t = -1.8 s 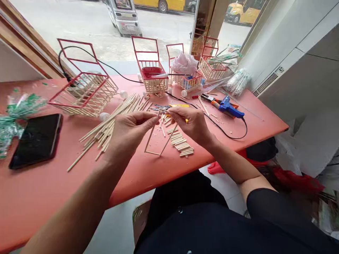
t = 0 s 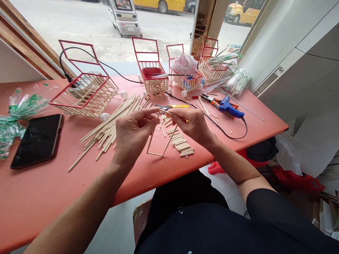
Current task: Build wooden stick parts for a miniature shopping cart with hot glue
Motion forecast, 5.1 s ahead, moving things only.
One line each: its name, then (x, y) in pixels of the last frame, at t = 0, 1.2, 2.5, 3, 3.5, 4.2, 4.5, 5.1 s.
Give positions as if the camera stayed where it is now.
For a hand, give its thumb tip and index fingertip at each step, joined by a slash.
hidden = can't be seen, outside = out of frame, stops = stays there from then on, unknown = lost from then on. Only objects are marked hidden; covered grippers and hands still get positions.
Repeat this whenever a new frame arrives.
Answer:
rectangular wooden stick frame: (162, 134) (162, 134) (164, 135) (164, 135) (164, 135) (163, 136) (164, 135) (156, 129)
left hand: (160, 119)/(159, 109) (160, 119)/(160, 109) (162, 120)/(161, 107) (163, 120)/(161, 112) (163, 120)/(161, 113) (163, 119)/(162, 114) (165, 119)/(162, 115) (152, 111)/(150, 106)
right hand: (167, 115)/(162, 115) (167, 113)/(163, 114) (170, 113)/(169, 120) (169, 113)/(169, 120) (170, 113)/(169, 119) (170, 113)/(169, 119) (169, 114)/(168, 119) (157, 102)/(158, 110)

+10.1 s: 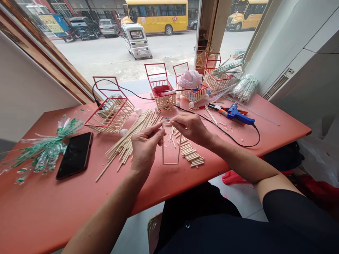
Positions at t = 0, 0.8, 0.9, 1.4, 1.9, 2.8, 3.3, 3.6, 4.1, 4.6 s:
rectangular wooden stick frame: (172, 144) (165, 139) (166, 139) (166, 138) (166, 138) (167, 136) (167, 137) stops
left hand: (167, 129)/(164, 123) (159, 126)/(155, 119) (159, 126)/(155, 119) (160, 126)/(156, 119) (160, 126)/(156, 119) (159, 122)/(156, 117) (160, 125)/(157, 118) (159, 125)/(155, 118) (159, 125)/(156, 118) (159, 126)/(158, 120)
right hand: (170, 122)/(170, 127) (172, 117)/(167, 119) (172, 118)/(168, 120) (171, 118)/(169, 121) (167, 120)/(170, 119) (169, 117)/(172, 118) (168, 118)/(172, 119) (169, 116)/(168, 119) stops

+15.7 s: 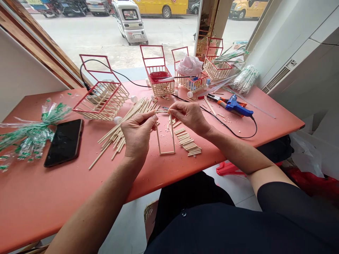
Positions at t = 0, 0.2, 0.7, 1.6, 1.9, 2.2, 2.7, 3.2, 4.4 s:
left hand: (158, 116)/(157, 112) (159, 115)/(157, 110) (157, 111)/(155, 117) (154, 109)/(154, 118) (157, 111)/(155, 119) (158, 113)/(154, 118) (158, 114)/(155, 118) (158, 110)/(157, 115) (159, 117)/(159, 112)

